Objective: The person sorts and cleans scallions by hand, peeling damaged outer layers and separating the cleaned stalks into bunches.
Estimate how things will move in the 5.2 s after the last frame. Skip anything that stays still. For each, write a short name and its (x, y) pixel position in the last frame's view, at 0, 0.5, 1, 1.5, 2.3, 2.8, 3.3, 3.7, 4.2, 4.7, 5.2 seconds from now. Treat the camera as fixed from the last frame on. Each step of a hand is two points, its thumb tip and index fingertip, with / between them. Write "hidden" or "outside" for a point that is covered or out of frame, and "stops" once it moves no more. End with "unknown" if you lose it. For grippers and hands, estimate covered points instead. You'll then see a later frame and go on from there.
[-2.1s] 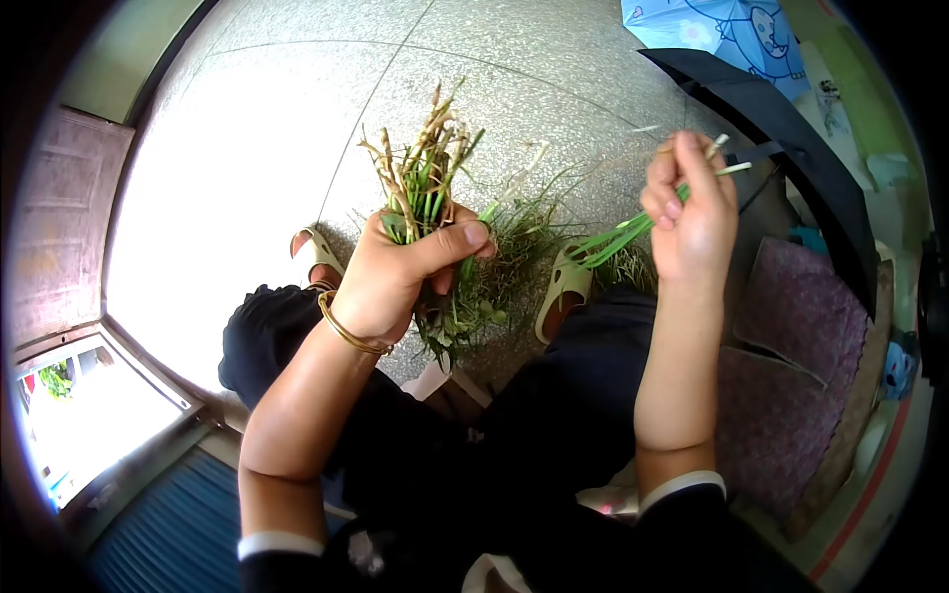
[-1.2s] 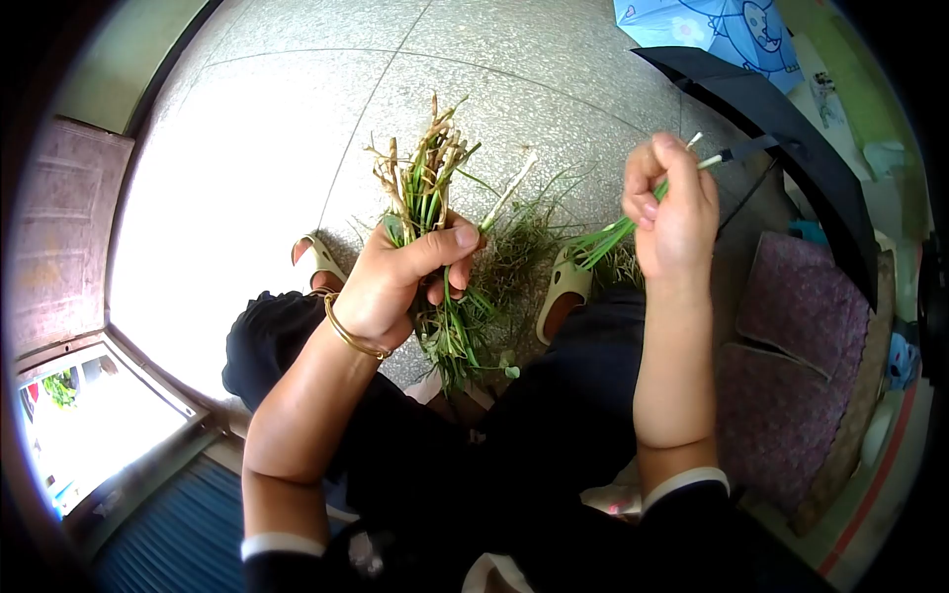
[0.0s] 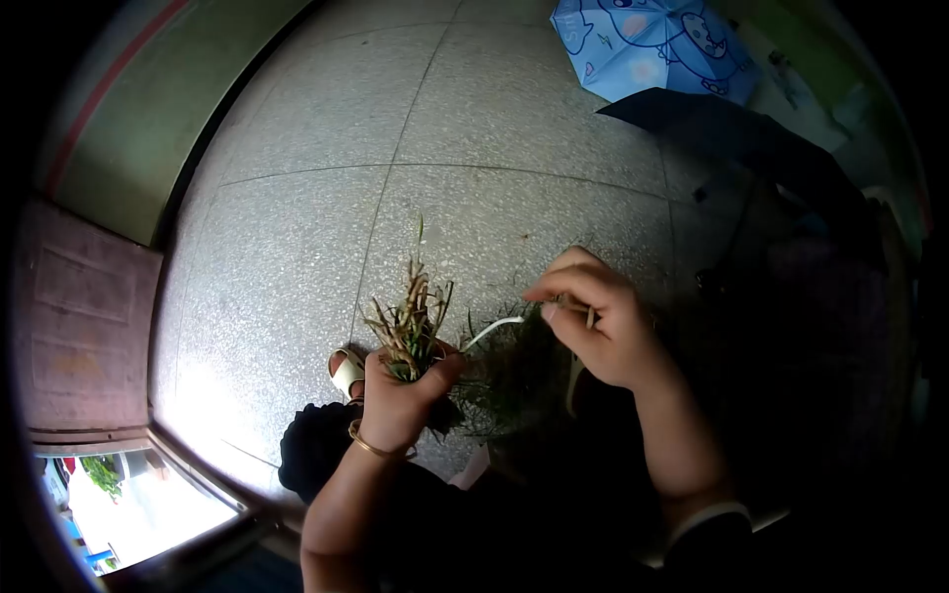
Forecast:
bunch of unpeeled scallions with brown ends: (412, 344) (410, 345) (428, 350) (451, 351) (432, 346) (413, 340) (412, 340) (446, 344) (409, 334) (494, 347) (437, 336)
bunch of cleaned scallions with white ends: (581, 319) (585, 318) (530, 331) (529, 377) (538, 357) (618, 288) (521, 353) (596, 299) (580, 313) (552, 308) (554, 310)
left hand: (455, 360)/(453, 358) (456, 363)/(455, 358) (479, 367)/(474, 339) (487, 384)/(481, 349) (476, 363)/(466, 355) (456, 350)/(451, 349) (455, 350)/(449, 347) (476, 360)/(474, 358) (450, 337)/(443, 349) (524, 369)/(517, 365) (475, 343)/(477, 341)
right hand: (537, 317)/(545, 306) (567, 288)/(565, 273) (521, 287)/(499, 299) (465, 359)/(466, 346) (503, 321)/(507, 318) (591, 239)/(604, 243) (514, 314)/(504, 311) (633, 220)/(612, 217) (601, 237)/(574, 246) (553, 258)/(532, 258) (591, 254)/(565, 248)

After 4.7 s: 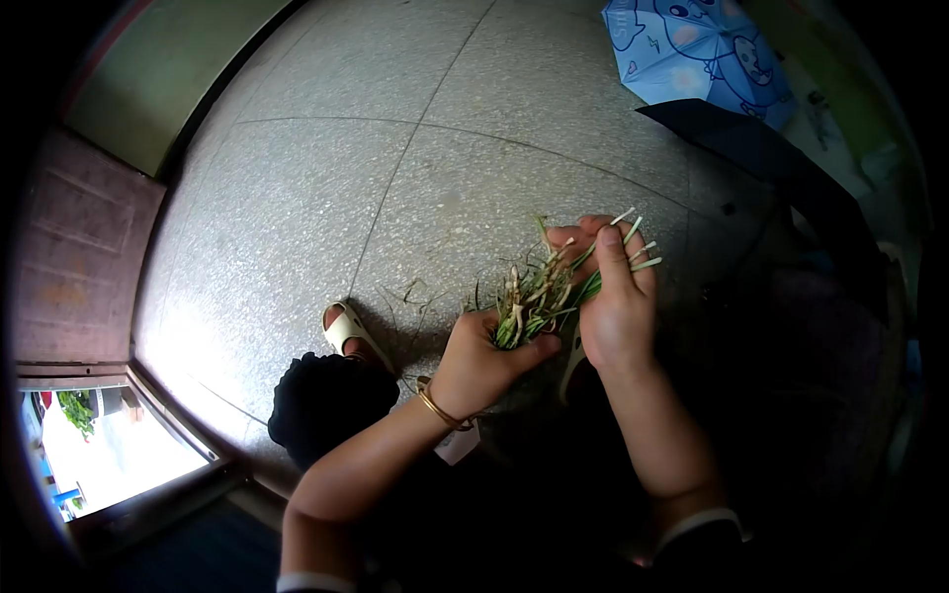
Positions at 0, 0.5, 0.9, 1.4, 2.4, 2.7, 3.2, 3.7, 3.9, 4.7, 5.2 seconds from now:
bunch of unpeeled scallions with brown ends: (523, 314) (466, 293) (424, 282) (504, 308) (454, 277) (452, 276) (483, 275) (480, 287) (476, 288) (483, 287) (490, 304)
bunch of cleaned scallions with white ends: (596, 282) (601, 284) (676, 261) (652, 261) (595, 239) (594, 239) (609, 248) (620, 268) (618, 267) (618, 270) (602, 292)
left hand: (554, 343)/(544, 338) (507, 307)/(509, 305) (464, 292)/(451, 260) (540, 330)/(533, 337) (509, 281)/(486, 280) (513, 277)/(488, 270) (518, 285)/(516, 272) (518, 310)/(507, 297) (522, 309)/(512, 290) (515, 311)/(510, 288) (539, 326)/(533, 288)
right hand: (606, 230)/(584, 226) (648, 232)/(622, 221) (769, 219)/(767, 209) (740, 206)/(739, 201) (677, 195)/(660, 185) (679, 195)/(663, 190) (679, 199)/(664, 193) (727, 198)/(705, 233) (727, 200)/(704, 236) (730, 196)/(707, 242) (576, 254)/(573, 254)

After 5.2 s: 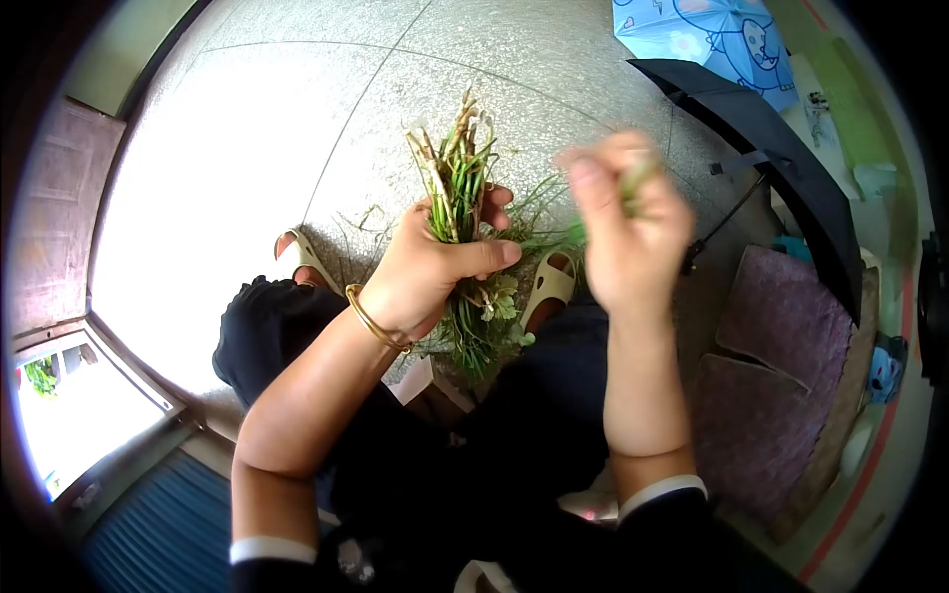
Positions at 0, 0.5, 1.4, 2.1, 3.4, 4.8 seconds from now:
bunch of unpeeled scallions with brown ends: (460, 222) (443, 224) (436, 218) (444, 218) (437, 207) (408, 193)
bunch of cleaned scallions with white ends: (601, 215) (554, 229) (568, 233) (566, 233) (605, 214) (593, 240)
left hand: (516, 251)/(511, 208) (475, 198)/(490, 211) (482, 229)/(484, 209) (500, 224)/(495, 230) (484, 207)/(486, 228) (441, 164)/(461, 183)
right hand: (575, 167)/(569, 167) (521, 176)/(514, 180) (528, 192)/(525, 193) (525, 194)/(521, 194) (608, 139)/(599, 153) (569, 198)/(554, 227)

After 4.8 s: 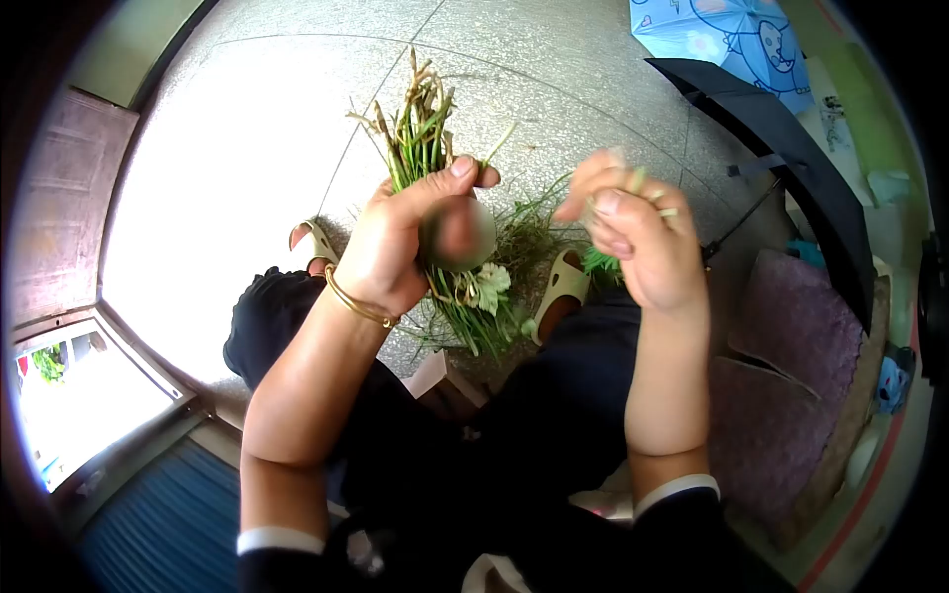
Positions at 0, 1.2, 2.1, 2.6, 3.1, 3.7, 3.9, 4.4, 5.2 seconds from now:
bunch of unpeeled scallions with brown ends: (430, 185) (476, 208) (469, 199) (476, 209) (479, 204) (474, 221) (477, 227) (447, 227) (475, 228)
bunch of cleaned scallions with white ends: (615, 237) (570, 227) (589, 229) (598, 234) (628, 244) (584, 241) (602, 233) (652, 214) (588, 248)
left hand: (464, 156)/(483, 176) (528, 234)/(526, 219) (502, 211)/(506, 220) (512, 218)/(512, 217) (514, 206)/(524, 221) (503, 207)/(518, 215) (511, 217)/(519, 218) (476, 191)/(483, 192) (526, 240)/(525, 235)
right hand: (592, 194)/(577, 223) (513, 195)/(517, 192) (542, 185)/(543, 181) (625, 148)/(611, 149) (595, 186)/(589, 178) (586, 171)/(576, 175) (608, 163)/(606, 170) (709, 155)/(695, 166) (545, 223)/(539, 203)

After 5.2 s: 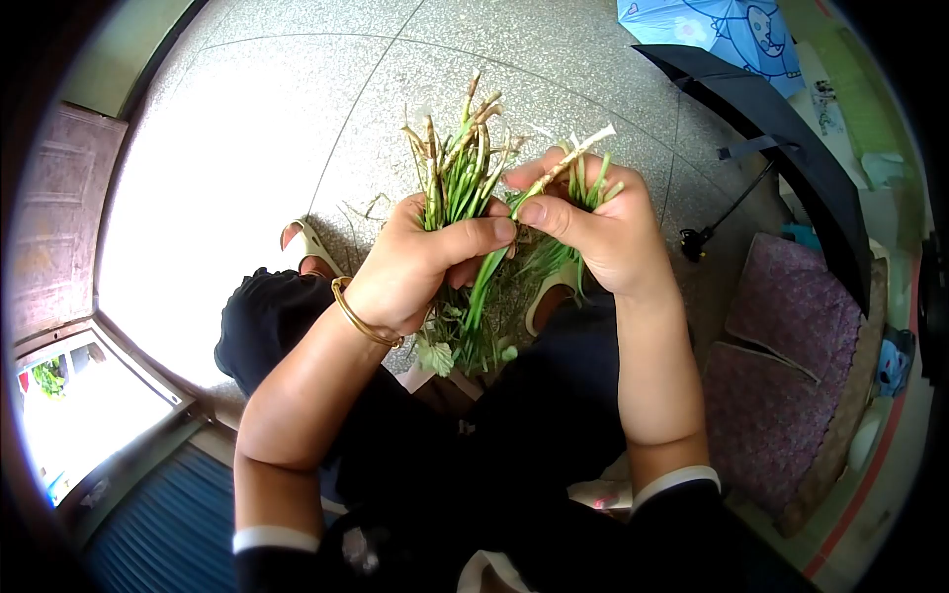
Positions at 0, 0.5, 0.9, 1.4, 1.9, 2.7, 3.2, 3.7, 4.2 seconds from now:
bunch of unpeeled scallions with brown ends: (455, 215) (451, 213) (446, 210) (440, 204) (431, 195) (431, 202) (440, 205) (442, 201) (429, 200)
bunch of cleaned scallions with white ends: (571, 230) (599, 221) (630, 221) (586, 229) (667, 203) (558, 234) (549, 242) (547, 223) (578, 235)
left hand: (508, 224)/(507, 220) (493, 232)/(497, 225) (493, 228)/(489, 215) (498, 235)/(489, 216) (465, 202)/(476, 209) (484, 220)/(477, 213) (481, 218)/(488, 213) (498, 231)/(488, 223) (490, 221)/(479, 224)
right hand: (526, 205)/(519, 187) (584, 168)/(578, 180) (596, 171)/(601, 166) (549, 187)/(550, 195) (661, 144)/(674, 146) (514, 188)/(501, 183) (507, 207)/(494, 197) (519, 212)/(513, 213) (567, 194)/(544, 187)

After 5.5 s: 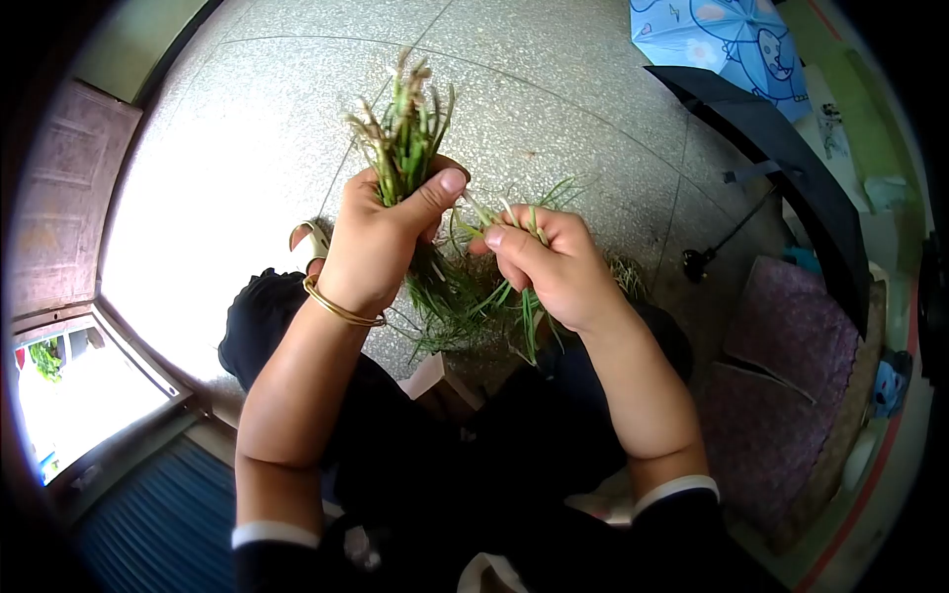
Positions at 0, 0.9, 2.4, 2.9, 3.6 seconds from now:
bunch of unpeeled scallions with brown ends: (406, 181) (493, 228) (473, 224) (460, 223) (450, 223)
bunch of cleaned scallions with white ends: (522, 267) (631, 207) (703, 193) (571, 223) (650, 188)
left hand: (458, 179)/(458, 179) (537, 275)/(532, 263) (511, 247)/(503, 227) (494, 220)/(505, 201) (485, 207)/(495, 208)
right hand: (496, 235)/(499, 261) (688, 144)/(667, 145) (804, 185)/(787, 184) (558, 146)/(540, 159) (719, 139)/(704, 129)

